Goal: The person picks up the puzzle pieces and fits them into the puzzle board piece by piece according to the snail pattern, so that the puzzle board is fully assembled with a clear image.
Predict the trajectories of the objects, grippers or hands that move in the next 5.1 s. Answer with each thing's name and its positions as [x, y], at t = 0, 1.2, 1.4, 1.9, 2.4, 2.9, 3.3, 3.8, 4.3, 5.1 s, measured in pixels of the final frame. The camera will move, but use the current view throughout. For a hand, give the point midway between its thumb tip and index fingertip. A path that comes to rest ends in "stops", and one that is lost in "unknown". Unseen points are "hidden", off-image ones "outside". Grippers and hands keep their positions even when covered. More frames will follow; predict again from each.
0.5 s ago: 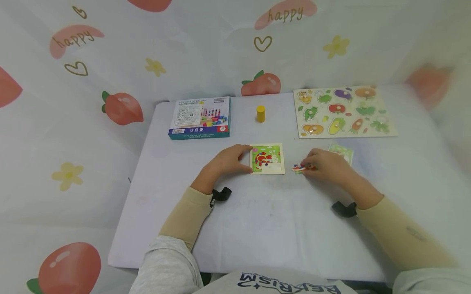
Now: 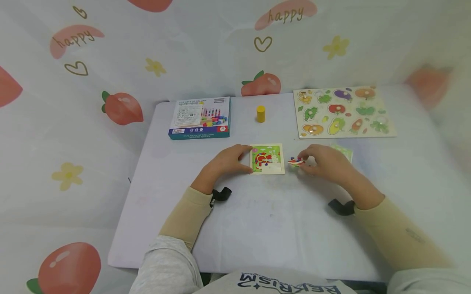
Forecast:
red and purple snail shell puzzle piece: [296, 162] [266, 164] stops
right hand: [300, 165] [269, 167] [268, 168] [268, 173] [268, 174] [276, 173] [291, 174] [311, 178] [315, 175] [313, 170]

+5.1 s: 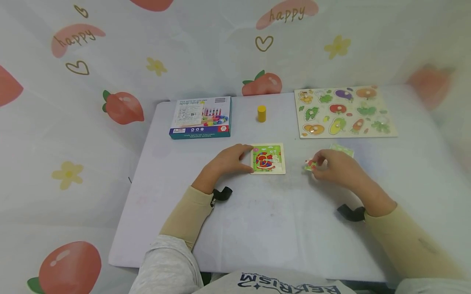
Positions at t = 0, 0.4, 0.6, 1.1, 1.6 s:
green and red snail head puzzle piece: [310, 166] [302, 161] [296, 161] [279, 164] hidden
right hand: [314, 170] [306, 166] [300, 165] [284, 168] unknown

